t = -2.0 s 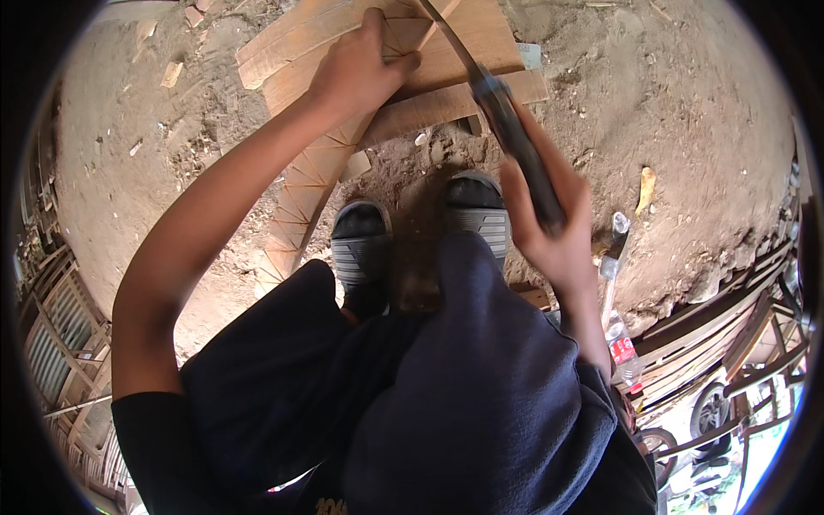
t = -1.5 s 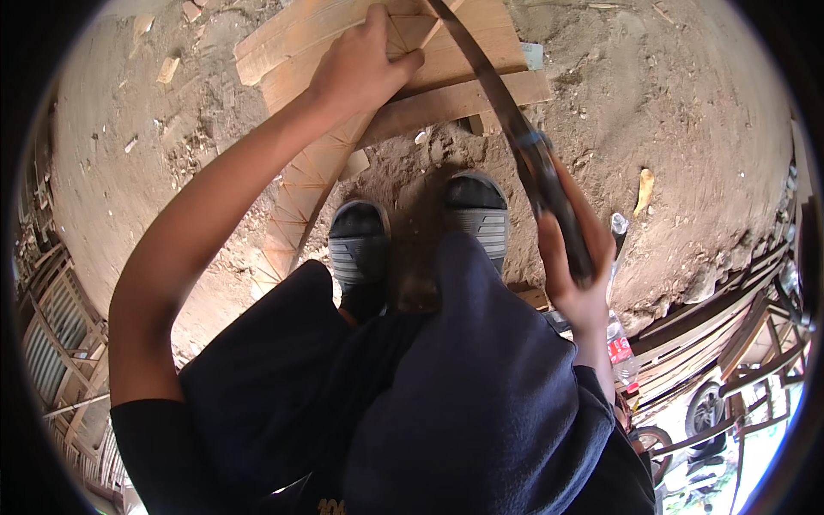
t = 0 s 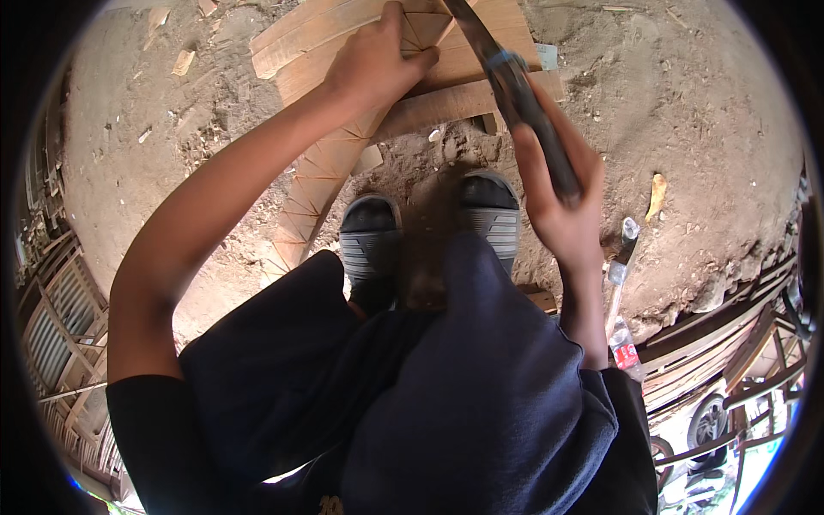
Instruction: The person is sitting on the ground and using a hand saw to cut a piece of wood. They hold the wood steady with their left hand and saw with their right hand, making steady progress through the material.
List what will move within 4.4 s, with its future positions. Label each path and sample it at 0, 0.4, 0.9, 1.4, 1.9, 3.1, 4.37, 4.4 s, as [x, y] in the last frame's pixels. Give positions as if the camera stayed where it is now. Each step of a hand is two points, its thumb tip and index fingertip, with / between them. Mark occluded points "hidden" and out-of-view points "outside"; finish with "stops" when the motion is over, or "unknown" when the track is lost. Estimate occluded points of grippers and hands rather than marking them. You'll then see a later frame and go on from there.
hand saw with dark handle and blue band: [502, 62] [507, 79] [500, 59] [519, 109] [539, 147] [499, 58] [504, 68] [516, 95]
right hand: [525, 144]/[533, 93] [531, 165]/[542, 111] [527, 149]/[536, 99] [537, 187]/[548, 129] [547, 211]/[563, 149] [522, 139]/[528, 92] [530, 157]/[535, 104] [540, 176]/[548, 120]

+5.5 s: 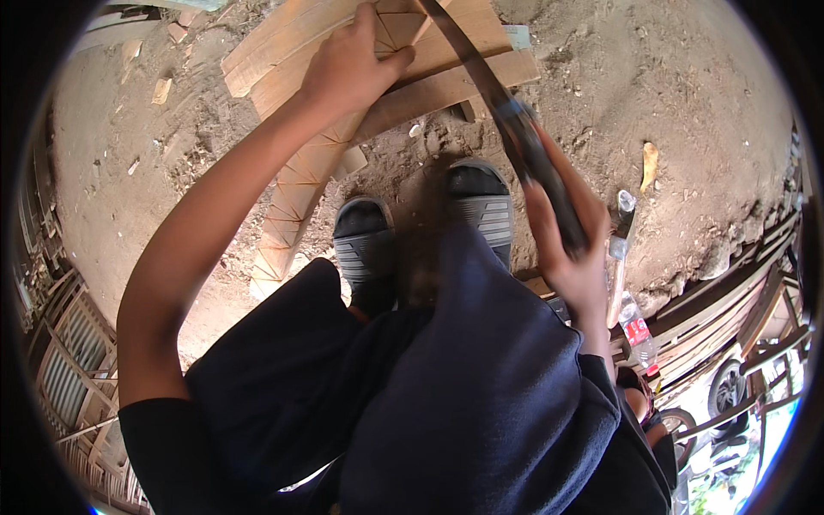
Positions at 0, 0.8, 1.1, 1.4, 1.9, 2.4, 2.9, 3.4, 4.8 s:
hand saw with dark handle and blue band: [509, 111] [525, 143] [497, 98] [465, 32] [472, 49] [500, 101] [510, 121] [490, 90] [477, 58]
long wooden piece with zigzag cuts: [317, 154] [323, 146] [320, 150] [318, 147] [319, 149] [320, 147] [321, 147] [318, 149] [324, 119]
left hand: [407, 50]/[374, 18] [404, 50]/outside [404, 51]/outside [402, 51]/outside [404, 50]/[376, 2] [407, 50]/outside [409, 49]/[378, 4] [409, 49]/[381, 4] [392, 43]/[366, 8]
right hand: [529, 183]/[539, 122] [532, 203]/[543, 139] [507, 175]/[521, 116] [494, 115]/[500, 68] [502, 133]/[512, 79] [512, 166]/[522, 110] [515, 174]/[526, 117] [506, 156]/[511, 103] [486, 157]/[503, 82]

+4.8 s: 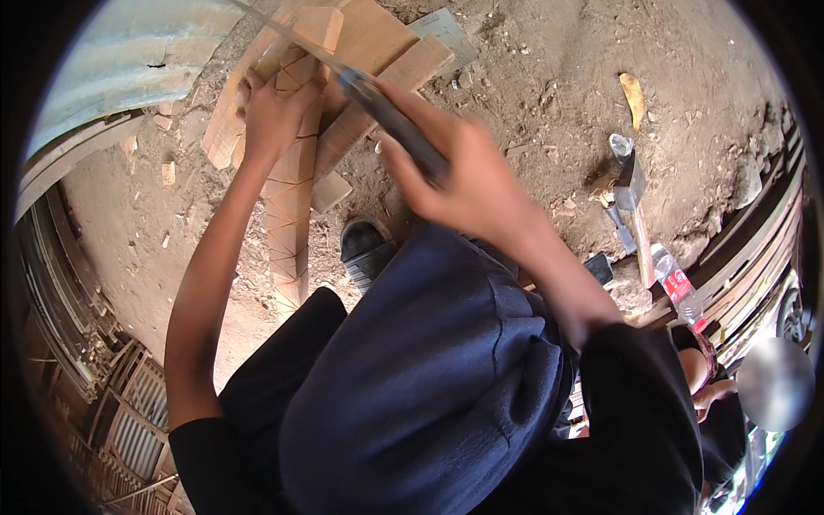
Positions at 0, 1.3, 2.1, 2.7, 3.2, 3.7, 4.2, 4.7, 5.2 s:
hand saw with dark handle and blue band: [349, 79] [439, 136] [473, 175] [387, 91] [364, 78] [395, 109] [446, 148] [462, 163] [420, 129]
long wooden piece with zigzag cuts: [292, 167] [291, 193] stops
left hand: [318, 83]/[291, 60] [325, 87]/[317, 56] [323, 87]/[313, 58] [322, 84]/[307, 59] [316, 84]/[296, 56] [320, 82]/[304, 56] stops
right hand: [396, 159]/[387, 84] [472, 196]/[465, 135] [495, 218]/[487, 155] [435, 155]/[429, 103] [421, 154]/[424, 103] [449, 176]/[436, 114] [473, 198]/[465, 136] [486, 217]/[481, 157] [451, 189]/[445, 133]

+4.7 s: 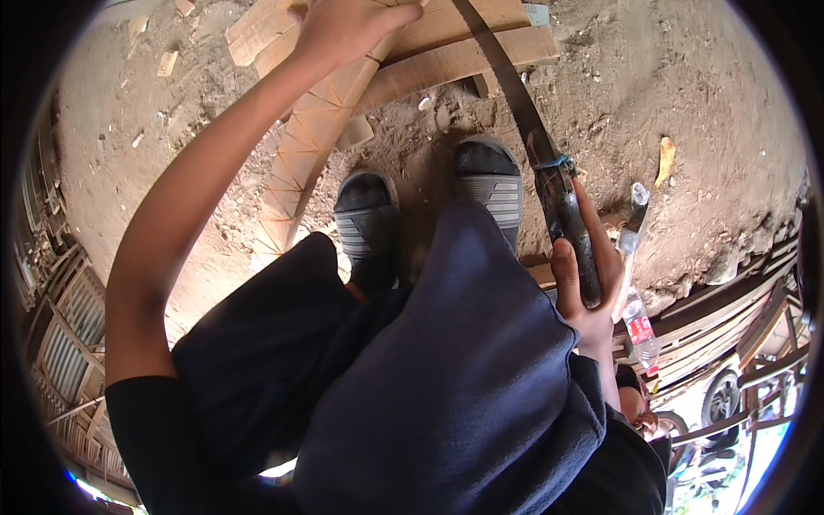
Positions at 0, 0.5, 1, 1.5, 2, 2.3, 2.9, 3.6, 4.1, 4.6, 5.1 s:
hand saw with dark handle and blue band: [552, 164] [531, 113] [499, 32] [484, 19] [523, 96] [560, 96] [502, 46] [536, 105] [529, 116] [524, 109] [541, 85]
long wooden piece with zigzag cuts: [315, 122] [318, 118] [318, 115] [316, 118] [315, 121] [314, 115] [326, 99] [340, 102] [345, 108] [343, 101] [367, 88]
left hand: [411, 16]/outside [410, 15]/outside [405, 14]/outside [406, 12]/outside [411, 14]/outside outside [393, 6]/outside [444, 10]/outside [457, 9]/outside outside outside
right hand: [558, 225]/[570, 166] [541, 186]/[548, 128] [530, 137]/[539, 81] [518, 119]/[527, 62] [543, 178]/[554, 115] [586, 192]/[591, 137] [529, 130]/[538, 74] [538, 183]/[562, 127] [533, 198]/[562, 142] [528, 191]/[557, 133] [545, 162]/[569, 107]

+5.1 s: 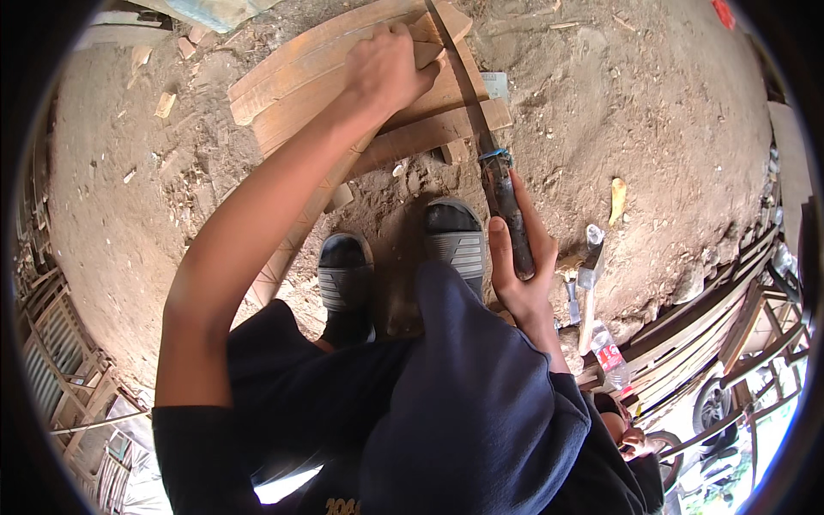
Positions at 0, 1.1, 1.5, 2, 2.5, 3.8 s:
hand saw with dark handle and blue band: [493, 154] [517, 135] [519, 142] [510, 95] [509, 110] [533, 146]
long wooden piece with zigzag cuts: [348, 157] [381, 151] stops
left hand: [436, 65]/[393, 40] [452, 65]/[411, 36] [447, 65]/[408, 42] stops
right hand: [497, 219]/[516, 170] [532, 204]/[543, 160] [536, 207]/[543, 159] [533, 170]/[537, 131] [532, 180]/[540, 132] [551, 202]/[555, 159]

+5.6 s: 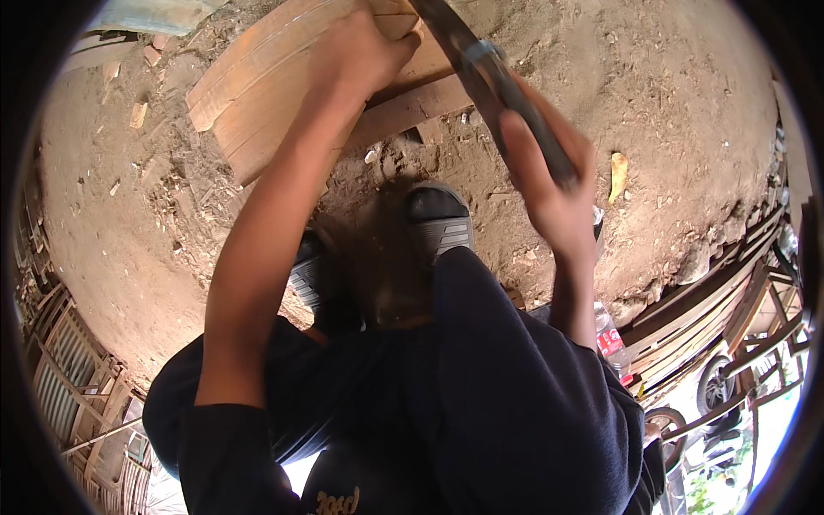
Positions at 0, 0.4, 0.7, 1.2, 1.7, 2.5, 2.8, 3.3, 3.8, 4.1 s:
hand saw with dark handle and blue band: [476, 53] [468, 40] [504, 108] [462, 37] [484, 73] [478, 76] [469, 65] [479, 66] [510, 130] [460, 54]
right hand: [514, 146]/[515, 103] [500, 126]/[502, 82] [525, 177]/[530, 124] [489, 120]/[493, 69] [513, 154]/[516, 101] [504, 154]/[506, 105] [492, 145]/[493, 97] [508, 147]/[512, 95] [525, 199]/[532, 137] [485, 135]/[488, 79]

